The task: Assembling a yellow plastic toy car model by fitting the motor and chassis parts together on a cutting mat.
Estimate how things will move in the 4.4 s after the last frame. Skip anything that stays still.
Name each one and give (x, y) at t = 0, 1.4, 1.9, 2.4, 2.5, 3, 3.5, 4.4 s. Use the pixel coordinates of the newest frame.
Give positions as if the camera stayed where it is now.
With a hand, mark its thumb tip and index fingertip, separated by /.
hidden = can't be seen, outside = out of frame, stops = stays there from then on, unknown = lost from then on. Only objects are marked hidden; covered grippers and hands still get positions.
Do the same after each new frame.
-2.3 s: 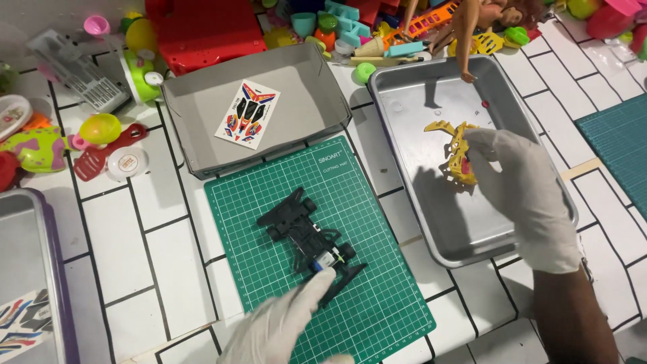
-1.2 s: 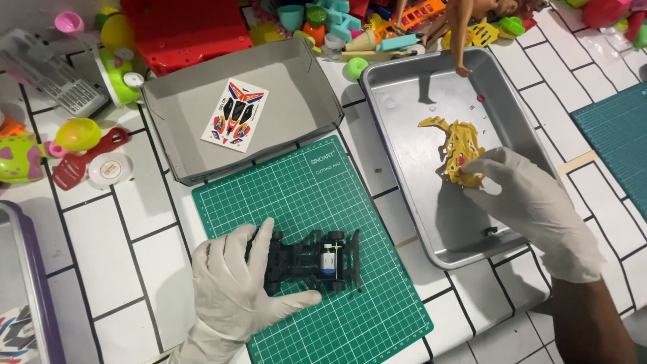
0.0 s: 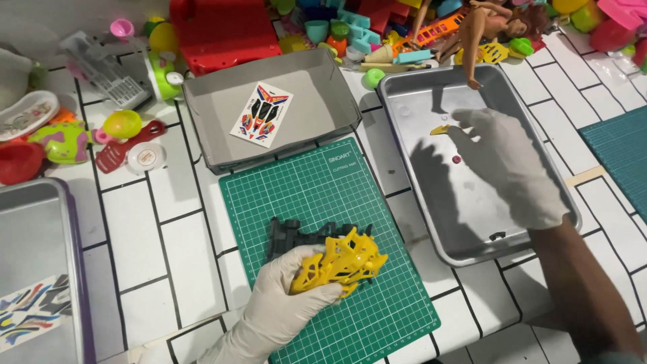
yellow car body shell: (340, 263) (312, 295) (316, 303) (314, 310) (314, 308) (309, 308) (323, 323) (331, 232)
yellow rear wing: (440, 130) (343, 313) (353, 328) (351, 333) (347, 332) (337, 326) (341, 333) (370, 220)
left hand: (339, 290)/(330, 253) (320, 300)/(318, 282) (323, 304)/(322, 285) (336, 321)/(319, 291) (336, 316)/(318, 285) (333, 319)/(307, 286) (321, 336)/(330, 312) (286, 295)/(279, 214)
right hand: (452, 129)/(452, 117) (379, 312)/(359, 293) (392, 319)/(367, 299) (392, 332)/(364, 314) (384, 333)/(358, 316) (345, 326)/(347, 300) (344, 324)/(325, 287) (376, 248)/(355, 192)

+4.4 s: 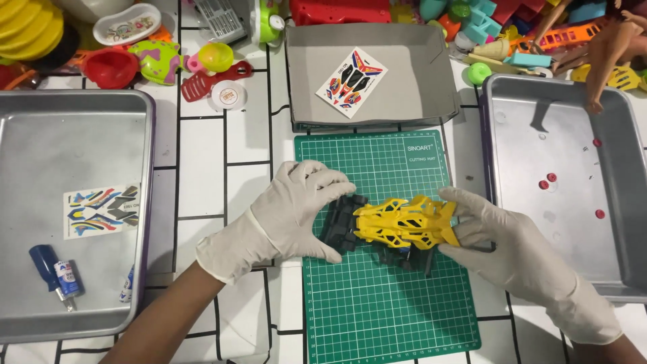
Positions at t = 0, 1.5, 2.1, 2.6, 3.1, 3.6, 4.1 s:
black toy car chassis: (382, 237) (383, 229) (390, 227) (406, 190) (369, 249) (375, 240) (364, 231)
yellow car body shell: (400, 223) (385, 227) (386, 224) (399, 206) (391, 221) (383, 235) (374, 249)
yellow rear wing: (445, 223) (430, 229) (431, 227) (436, 212) (375, 280) (380, 271) (382, 253)
left hand: (338, 272)/(353, 190) (345, 278)/(350, 191) (351, 263)/(362, 192) (370, 262)/(342, 166) (365, 237)/(377, 214) (373, 238)/(376, 214) (360, 211)/(380, 206)
right hand: (446, 253)/(440, 190) (393, 252)/(378, 216) (450, 224)/(449, 201) (422, 232)/(460, 160) (387, 265)/(394, 247) (396, 251)/(396, 238) (578, 272)/(569, 263)

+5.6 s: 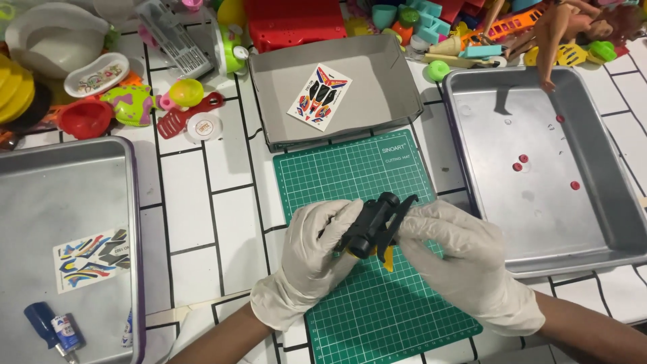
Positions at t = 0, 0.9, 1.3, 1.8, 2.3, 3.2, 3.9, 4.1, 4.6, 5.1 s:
black toy car chassis: (372, 226) (371, 228) (371, 226) (366, 225) (361, 224) (355, 244) (357, 252) (357, 245) (341, 221) (342, 228)
yellow rear wing: (388, 258) (384, 262) (384, 257) (379, 255) (373, 252) (372, 272) (375, 277) (375, 271) (362, 218) (362, 222)
left hand: (362, 229)/(359, 201) (356, 220)/(357, 201) (368, 229)/(358, 202) (366, 227)/(354, 199) (362, 225)/(347, 198) (366, 245)/(359, 214) (371, 243)/(357, 216) (365, 238)/(358, 213) (358, 230)/(336, 197) (363, 272)/(331, 185)
right hand: (399, 231)/(401, 222) (404, 237)/(385, 240) (398, 223)/(399, 218) (389, 229)/(386, 213) (396, 236)/(378, 219) (379, 250)/(371, 226) (376, 259)/(367, 226) (376, 249)/(372, 220) (532, 156)/(516, 147) (533, 166)/(527, 168)

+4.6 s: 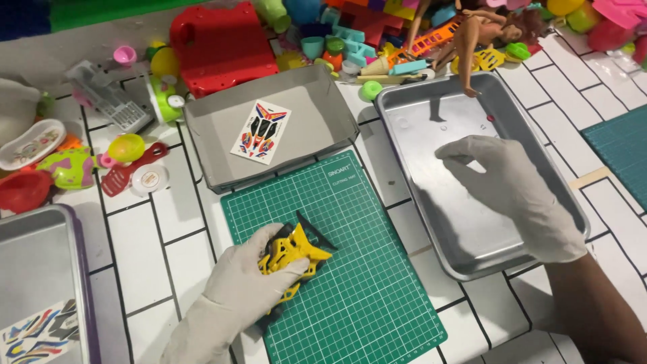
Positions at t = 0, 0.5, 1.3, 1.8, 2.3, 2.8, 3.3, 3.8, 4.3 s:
black toy car chassis: (288, 253) (289, 260) (292, 264) (294, 264) (304, 282) (301, 288) (301, 287) (303, 286) (307, 279)
yellow car body shell: (283, 261) (288, 265) (289, 265) (289, 266) (297, 282) (296, 287) (297, 287) (299, 285) (301, 276)
yellow rear wing: (308, 246) (309, 250) (319, 252) (321, 254) (333, 279) (333, 284) (333, 284) (334, 284) (332, 292)
small red roller: hidden hidden (351, 273) (349, 278) (350, 312) (350, 312) (350, 312) (350, 312) (337, 326)
small red roller: (449, 163) (449, 163) (449, 163) (449, 163) hidden hidden hidden (348, 253) (359, 268)
left hand: (302, 260)/(283, 228) (316, 301)/(274, 218) (311, 312)/(268, 233) (300, 287)/(277, 245) (307, 312)/(285, 251) (306, 312)/(286, 256) (306, 312)/(287, 256) (306, 311)/(290, 256) (268, 271)/(306, 260)
right hand: (453, 162)/(438, 156) (463, 168)/(461, 171) (357, 278)/(346, 250) (351, 289)/(346, 266) (461, 170)/(454, 158) (413, 210)/(405, 199) (352, 260)/(346, 248) (355, 266)/(344, 231) (516, 175)/(509, 166)

